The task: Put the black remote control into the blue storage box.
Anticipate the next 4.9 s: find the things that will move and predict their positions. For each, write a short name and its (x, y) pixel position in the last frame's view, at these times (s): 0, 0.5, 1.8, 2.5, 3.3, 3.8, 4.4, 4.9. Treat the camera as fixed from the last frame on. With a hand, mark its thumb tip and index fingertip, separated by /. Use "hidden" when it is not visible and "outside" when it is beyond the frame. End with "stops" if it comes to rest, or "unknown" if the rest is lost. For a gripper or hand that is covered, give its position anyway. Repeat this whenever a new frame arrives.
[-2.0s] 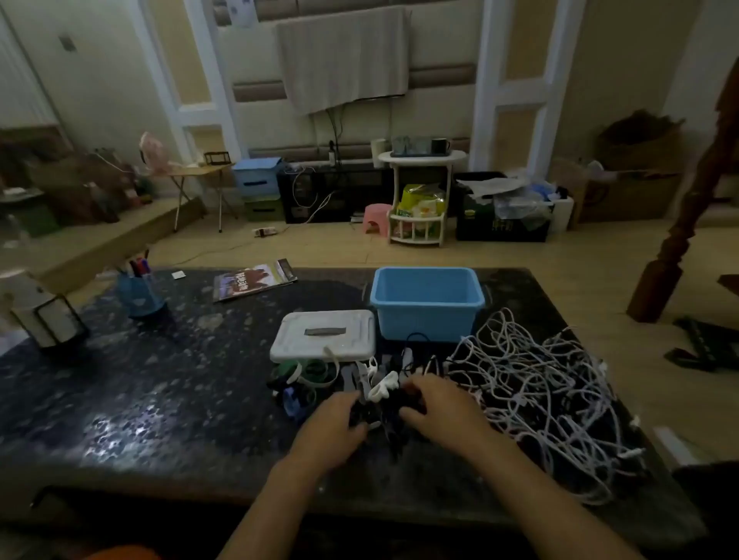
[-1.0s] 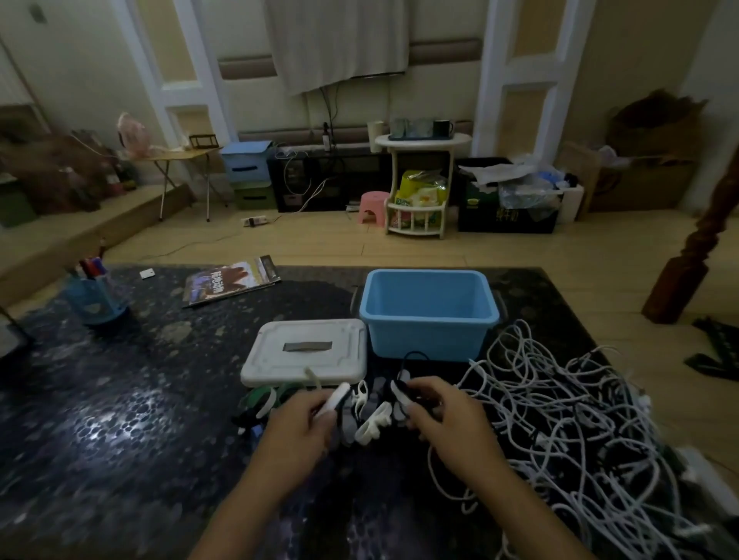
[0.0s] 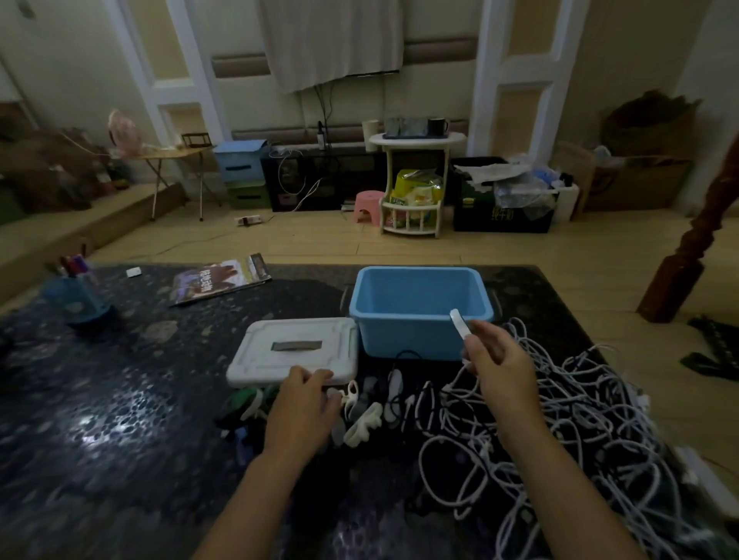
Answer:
white and black strap clip: (461, 326) (424, 277) hidden hidden hidden hidden hidden hidden
gray strap clip: hidden (313, 406) (397, 289) hidden hidden hidden hidden hidden
thick white cable bundle: (363, 425) (363, 425) (424, 354) (442, 314) (404, 309) stops
gray strap clip: (338, 427) (338, 427) (338, 427) (327, 415) (318, 409) (316, 340) hidden hidden
slim black remote-like piece: hidden hidden hidden hidden hidden (403, 396) (467, 325) (444, 289)
left hand: (339, 389)/(332, 373) (321, 419)/(321, 386) (397, 280)/(398, 253) (339, 429)/(338, 396) (329, 418)/(336, 384) (325, 361)/(330, 326) (384, 318)/(381, 284) (363, 419)/(351, 383)
right hand: (469, 334)/(471, 320) (427, 280)/(433, 268) (441, 346)/(436, 350) (456, 316)/(452, 316) (382, 449)/(385, 420) (394, 401)/(398, 386) (465, 326)/(467, 318) (443, 295)/(449, 278)

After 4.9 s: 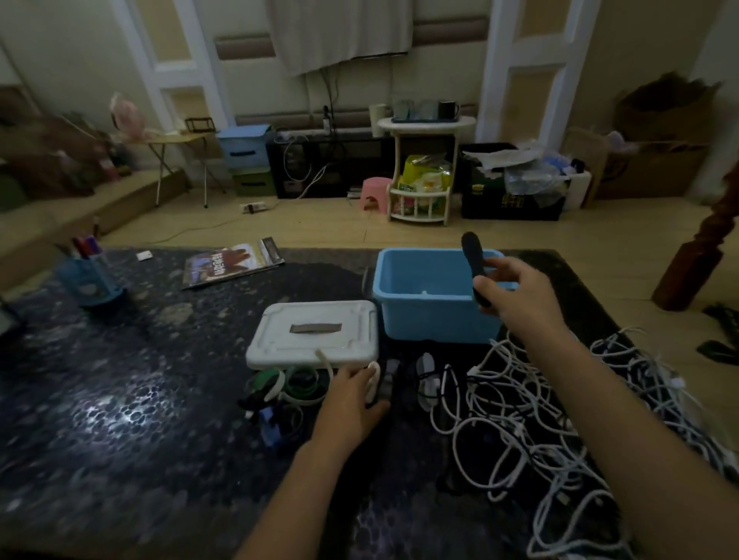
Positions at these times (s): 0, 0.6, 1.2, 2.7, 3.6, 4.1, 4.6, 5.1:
small white cable bundle: (372, 382) (367, 396) (356, 402) hidden hidden hidden hidden hidden
gray strap clip: (427, 381) (427, 381) (430, 381) (459, 289) hidden hidden hidden hidden
dark gray strap clip: (389, 379) (389, 379) (389, 379) (385, 383) (366, 390) (362, 388) (374, 367) (425, 274)
slim black remote-like piece: hidden hidden hidden hidden hidden (409, 360) (452, 247) (463, 292)
left hand: (388, 401)/(374, 365) (364, 403)/(367, 392) (354, 414)/(363, 391) (394, 402)/(389, 373) (370, 406)/(365, 390) (365, 404)/(363, 386) (376, 384)/(376, 366) (421, 283)/(430, 262)
right hand: (476, 274)/(482, 257) (420, 334)/(421, 329) (422, 368)/(437, 356) (471, 281)/(471, 269) (415, 366)/(419, 360) (403, 369)/(412, 359) (465, 235)/(467, 221) (506, 319)/(495, 298)

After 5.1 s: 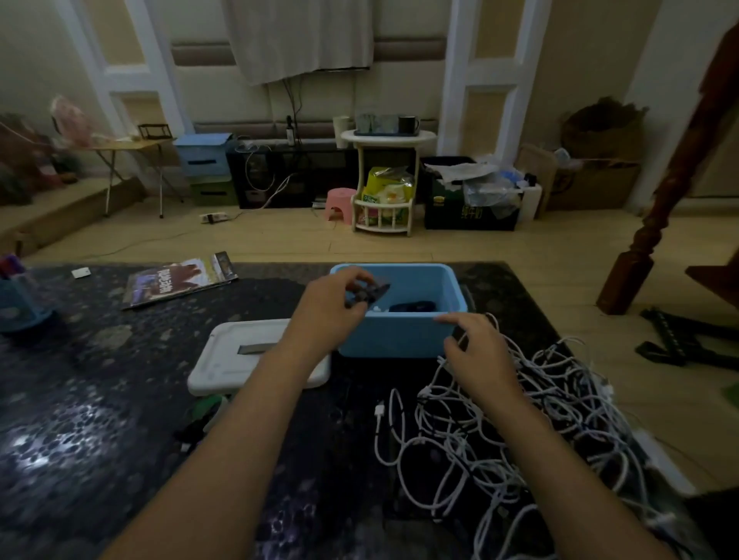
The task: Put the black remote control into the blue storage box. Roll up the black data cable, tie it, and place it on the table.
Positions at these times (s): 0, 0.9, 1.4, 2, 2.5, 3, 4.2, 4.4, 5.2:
black data cable: hidden (370, 413) (355, 410) (354, 361) (345, 362) (363, 322) (296, 350) (355, 328) (321, 343)
left hand: (364, 303)/(373, 281) (363, 451)/(368, 400) (354, 421)/(349, 414) (327, 363)/(331, 364) (260, 349)/(270, 358) (302, 391)/(300, 391) (271, 354)/(285, 356) (301, 371)/(275, 352) (291, 354)/(314, 359)
right hand: (448, 335)/(438, 314) (421, 447)/(406, 423) (406, 420)/(395, 400) (359, 417)/(365, 379) (436, 362)/(437, 377) (430, 312)/(411, 321) (390, 412)/(401, 438) (392, 347)/(382, 371) (339, 455)/(354, 422)

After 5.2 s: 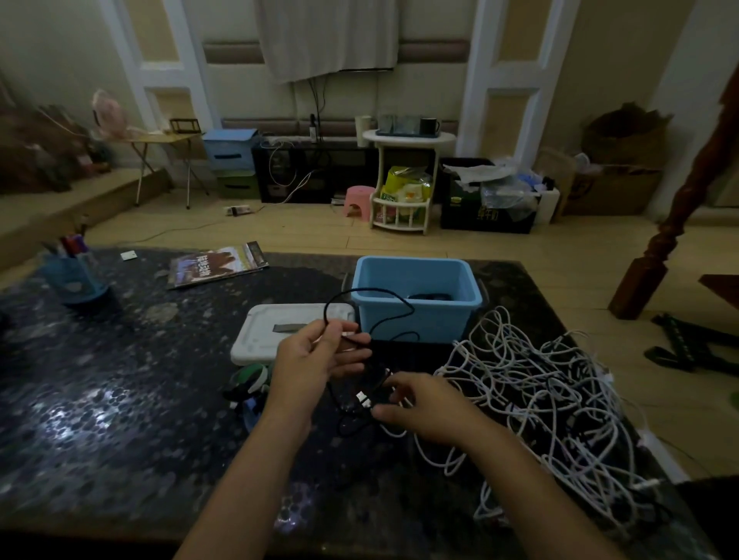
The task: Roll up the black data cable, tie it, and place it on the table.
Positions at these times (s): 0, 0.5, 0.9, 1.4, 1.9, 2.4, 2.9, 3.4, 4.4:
black data cable: (358, 318) (361, 317) (384, 313) (361, 332) (337, 364) (323, 346) (306, 356) (374, 344) (366, 338)
left hand: (335, 324)/(353, 330) (336, 328)/(353, 351) (369, 330)/(370, 301) (345, 304)/(371, 342) (299, 294)/(327, 329) (308, 296)/(330, 317) (290, 293)/(298, 327) (392, 332)/(391, 362) (351, 313)/(383, 334)
right hand: (370, 411)/(381, 388) (397, 332)/(386, 348) (405, 320)/(389, 322) (384, 351)/(401, 386) (354, 389)/(351, 381) (323, 395)/(323, 363) (369, 394)/(377, 403) (373, 351)/(381, 376) (399, 351)/(401, 377)

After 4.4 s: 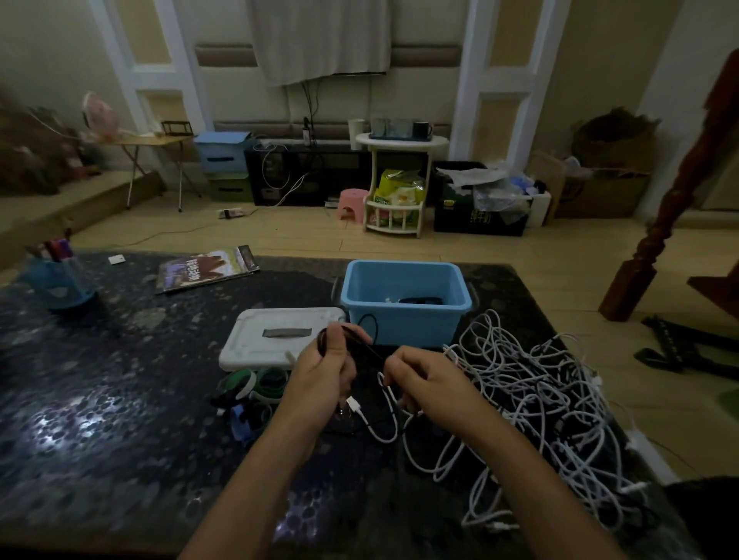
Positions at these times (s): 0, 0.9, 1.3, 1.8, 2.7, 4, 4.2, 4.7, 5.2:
black data cable: (352, 344) (344, 362) (346, 340) (336, 349) (316, 345) (322, 358) (329, 367) (315, 349) (354, 377)
left hand: (337, 319)/(370, 340) (380, 351)/(348, 364) (349, 349)/(362, 366) (352, 337)/(356, 361) (335, 325)/(332, 341) (328, 317)/(349, 350) (331, 320)/(352, 355) (337, 332)/(323, 355) (385, 390)/(375, 380)
right hand: (386, 357)/(388, 383) (384, 367)/(375, 371) (412, 339)/(416, 357) (373, 403)/(377, 419) (384, 399)/(372, 408) (379, 393)/(379, 415) (363, 416)/(368, 429) (374, 394)/(360, 409) (377, 362)/(373, 360)

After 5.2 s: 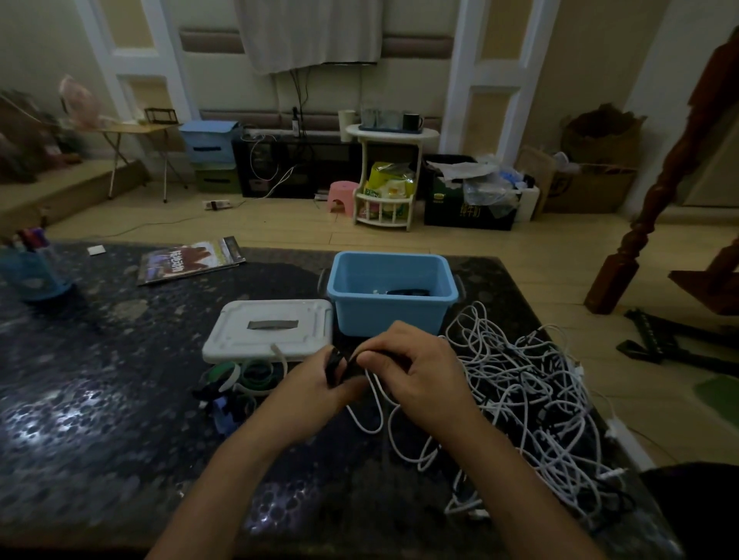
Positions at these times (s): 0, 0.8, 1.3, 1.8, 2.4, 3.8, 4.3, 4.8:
black data cable: (337, 367) (335, 344) (328, 363) (256, 333) (340, 362) (275, 344) (328, 372) (361, 367)
left hand: (369, 381)/(359, 370) (345, 327)/(366, 334) (334, 319)/(368, 339) (265, 300)/(273, 338) (365, 352)/(357, 372) (290, 303)/(289, 335) (367, 397)/(331, 366) (366, 383)/(372, 353)
right hand: (361, 352)/(357, 350) (367, 352)/(362, 361) (347, 371)/(349, 405) (346, 412)/(343, 419) (369, 351)/(374, 347) (351, 396)/(346, 403) (357, 388)/(341, 382) (358, 377)/(352, 349)

